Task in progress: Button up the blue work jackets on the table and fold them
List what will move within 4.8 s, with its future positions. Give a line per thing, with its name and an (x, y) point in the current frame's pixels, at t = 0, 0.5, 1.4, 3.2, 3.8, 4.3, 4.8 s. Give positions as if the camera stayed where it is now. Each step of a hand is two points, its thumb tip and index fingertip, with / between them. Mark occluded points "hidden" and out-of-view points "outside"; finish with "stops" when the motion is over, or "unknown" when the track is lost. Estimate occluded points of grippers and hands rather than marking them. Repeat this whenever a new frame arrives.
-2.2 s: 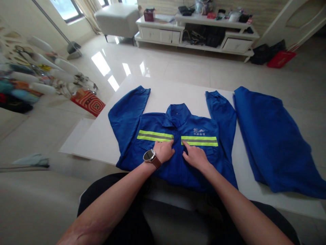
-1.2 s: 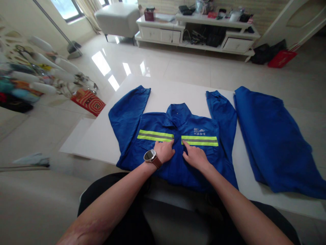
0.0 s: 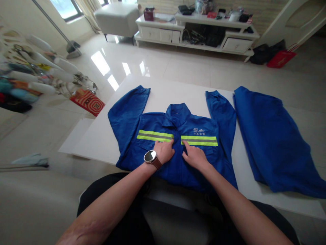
blue work jacket with reflective stripes: (177, 151) (177, 151) (177, 151) (176, 136) (176, 128) (176, 121) (175, 117)
left hand: (173, 149)/(173, 142) (173, 149)/(173, 142) (173, 148)/(173, 140) (165, 156)/(162, 142) (167, 142)/(163, 129) (167, 143)/(164, 124) (164, 148)/(162, 125)
right hand: (184, 151)/(184, 141) (184, 151)/(183, 141) (184, 151)/(183, 140) (191, 165)/(191, 150) (188, 154)/(188, 139) (188, 150)/(187, 137) (185, 155)/(182, 142)

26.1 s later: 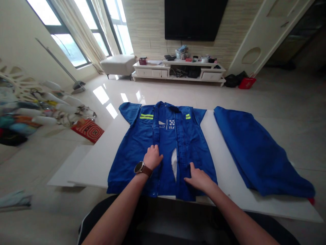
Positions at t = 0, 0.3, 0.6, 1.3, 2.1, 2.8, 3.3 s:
left hand: (162, 155)/(159, 149) (172, 163)/(173, 155) (167, 157)/(164, 150) (169, 165)/(169, 153) (174, 157)/(170, 154) (165, 154)/(166, 156) (159, 158)/(160, 156)
right hand: (186, 178)/(190, 165) (183, 179)/(184, 161) (182, 181)/(180, 165) (189, 197)/(180, 180) (176, 184)/(173, 185) (169, 194)/(167, 196) (172, 184)/(163, 181)

